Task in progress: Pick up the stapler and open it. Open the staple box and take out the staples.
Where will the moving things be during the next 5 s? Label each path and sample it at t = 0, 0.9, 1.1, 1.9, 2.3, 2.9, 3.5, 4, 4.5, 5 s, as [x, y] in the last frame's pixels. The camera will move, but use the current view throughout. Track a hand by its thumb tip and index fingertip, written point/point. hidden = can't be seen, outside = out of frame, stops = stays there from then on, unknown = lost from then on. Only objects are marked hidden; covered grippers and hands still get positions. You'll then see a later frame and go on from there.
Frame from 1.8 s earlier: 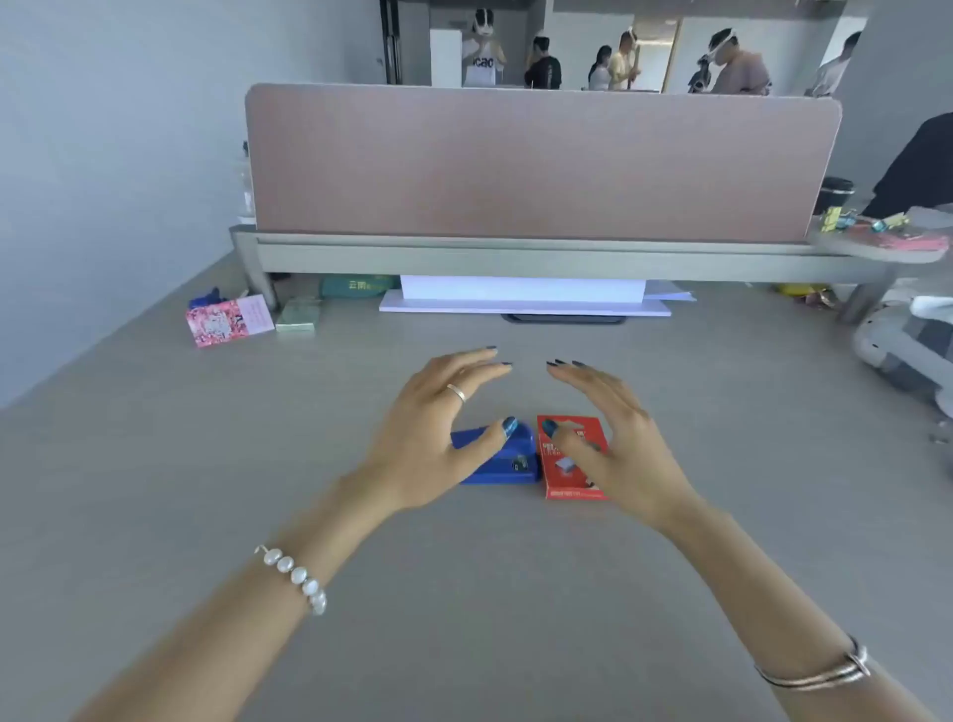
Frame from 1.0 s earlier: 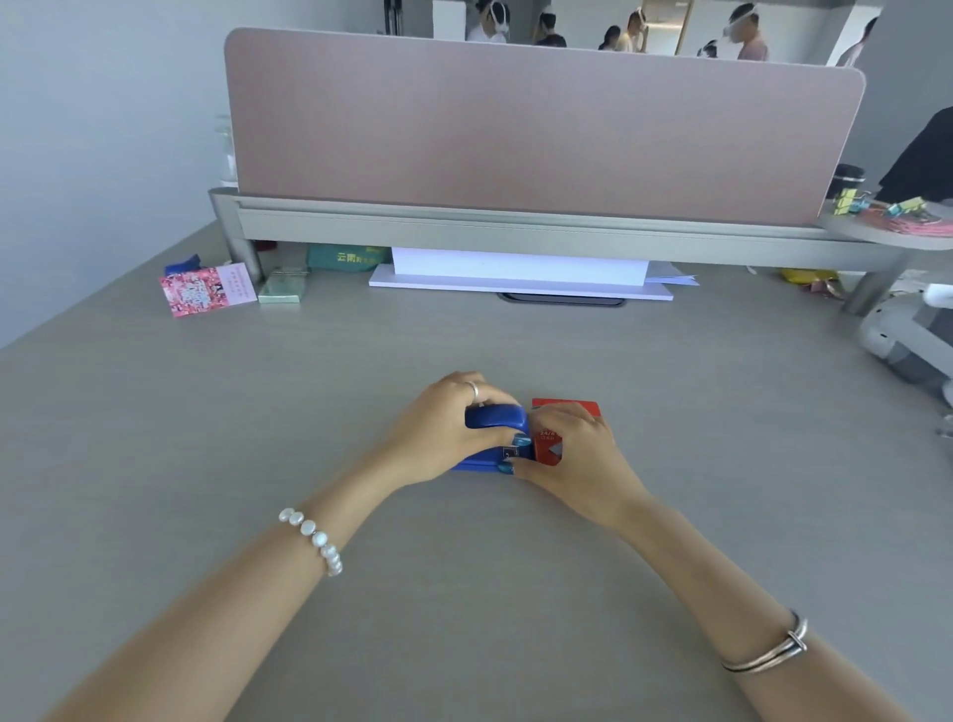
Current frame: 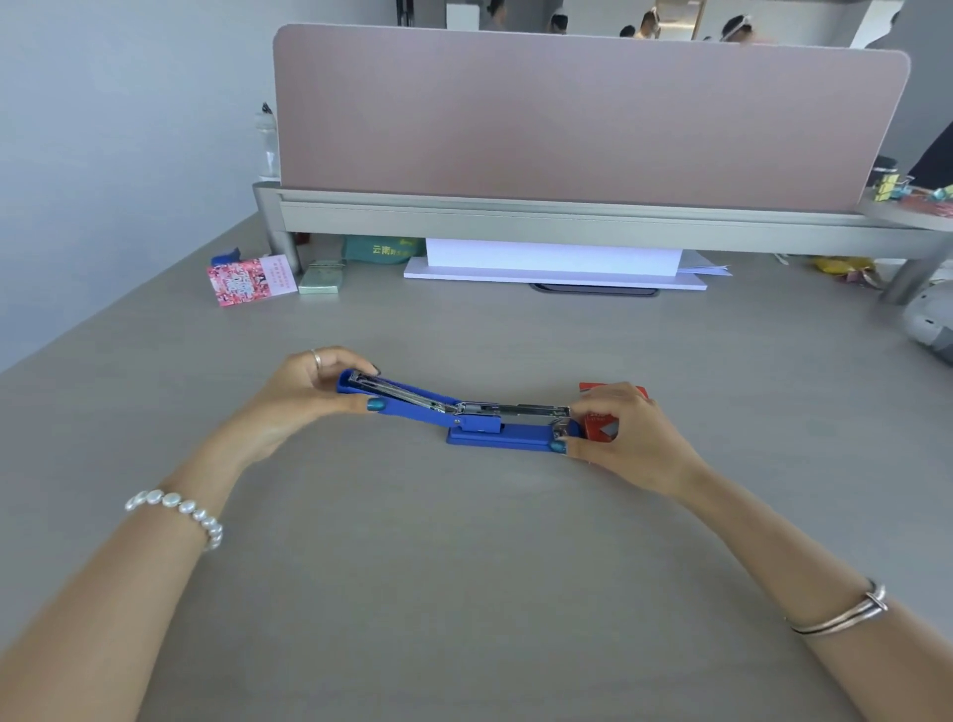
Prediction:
blue stapler: [476, 423] [505, 424] stops
red staple box: [608, 414] [608, 414] [608, 414] [656, 419] [666, 420] [671, 414] [674, 413] [680, 410] [679, 414] [676, 417]
left hand: [379, 410]/[379, 381] [578, 396]/[588, 367] [625, 417]/[637, 399] [606, 427]/[624, 415] [630, 415]/[640, 407] [634, 383]/[667, 382] [662, 379]/[662, 366] [647, 410]/[678, 407] [650, 421]/[664, 404] [652, 417]/[656, 419]
right hand: [557, 442]/[566, 433] [635, 406]/[611, 370] [671, 421]/[630, 392] [669, 432]/[648, 410] [660, 448]/[664, 420] [661, 437]/[676, 424] [665, 450]/[648, 413] [670, 440]/[675, 420] [668, 438]/[685, 424] [664, 441]/[686, 428]

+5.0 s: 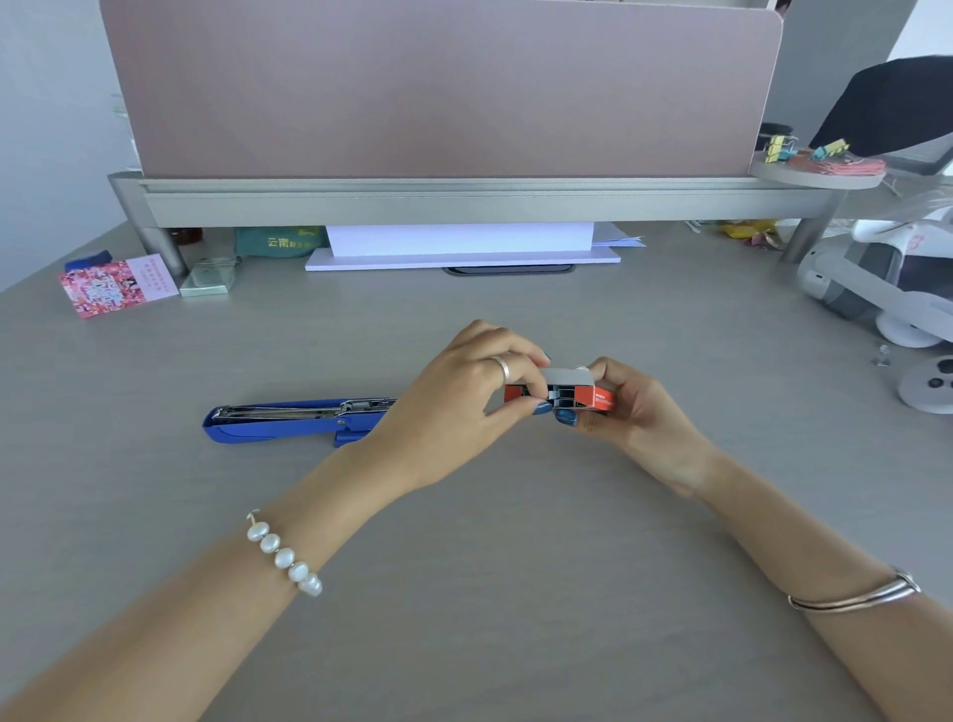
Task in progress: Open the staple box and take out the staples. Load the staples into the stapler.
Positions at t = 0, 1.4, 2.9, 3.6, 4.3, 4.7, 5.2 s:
red staple box: [563, 393] [561, 383] [563, 398] [570, 399] [570, 397] [571, 396] [549, 410]
left hand: [536, 395]/[540, 397] [500, 470]/[507, 465] [558, 388]/[563, 383] [548, 388]/[554, 379] [529, 394]/[549, 382] [519, 380]/[533, 372] [495, 484]/[516, 452]
right hand: [558, 419]/[575, 403] [566, 412]/[579, 394] [558, 425]/[557, 403] [558, 430]/[550, 398] [560, 425]/[561, 402] [570, 419]/[570, 393] [564, 458]/[548, 410]

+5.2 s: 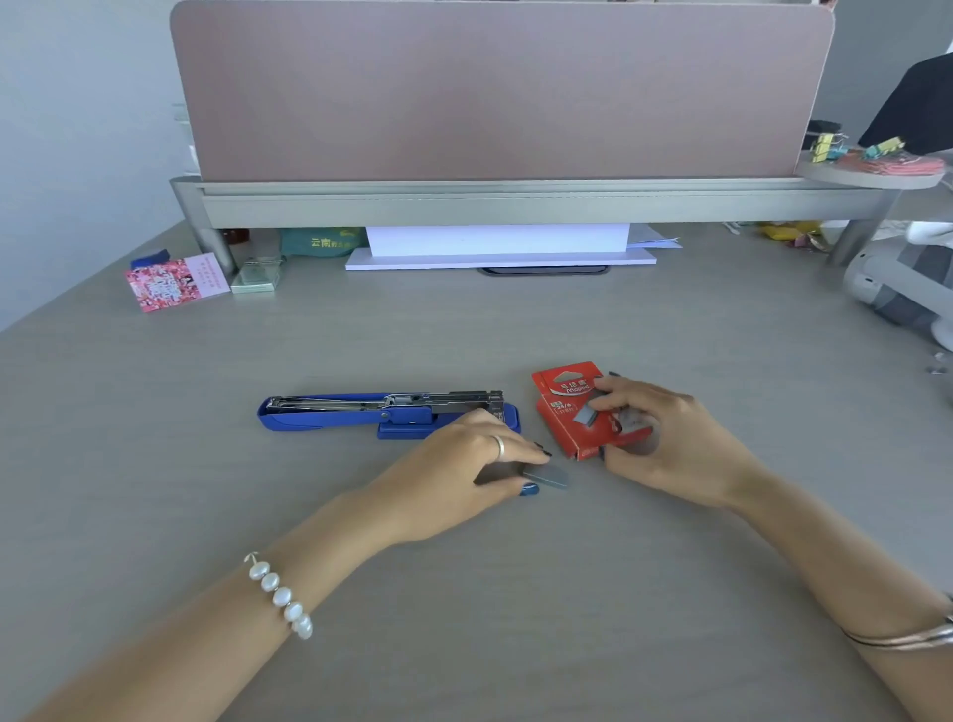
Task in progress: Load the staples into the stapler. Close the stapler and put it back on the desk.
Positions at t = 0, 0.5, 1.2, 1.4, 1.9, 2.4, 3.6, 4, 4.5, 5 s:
blue stapler: [408, 414] [408, 414] [416, 413] [420, 416] [418, 416] [418, 416] [429, 409] [455, 409] stops
red staple box: [584, 409] [561, 410] [561, 410] [561, 410] [561, 410] [561, 410] [561, 410] [561, 410] [561, 410] [583, 409]
strip of staples: [545, 475] [536, 445] [474, 386] [479, 393] [475, 392] [474, 394] [477, 400] hidden hidden hidden
left hand: [532, 479]/[553, 449] [517, 450]/[533, 422] [391, 415]/[396, 385] [390, 412]/[398, 383] [384, 413]/[394, 395] [386, 413]/[394, 393] [417, 354]/[409, 299] [475, 395]/[486, 365] stops
right hand: [601, 456]/[585, 409] [551, 470]/[546, 441] [498, 384]/[474, 384] [503, 393]/[479, 389] [504, 391]/[480, 386] [500, 403]/[477, 396] [504, 433]/[497, 412] [501, 436]/[499, 417] [499, 438]/[510, 421] [581, 442]/[556, 389]

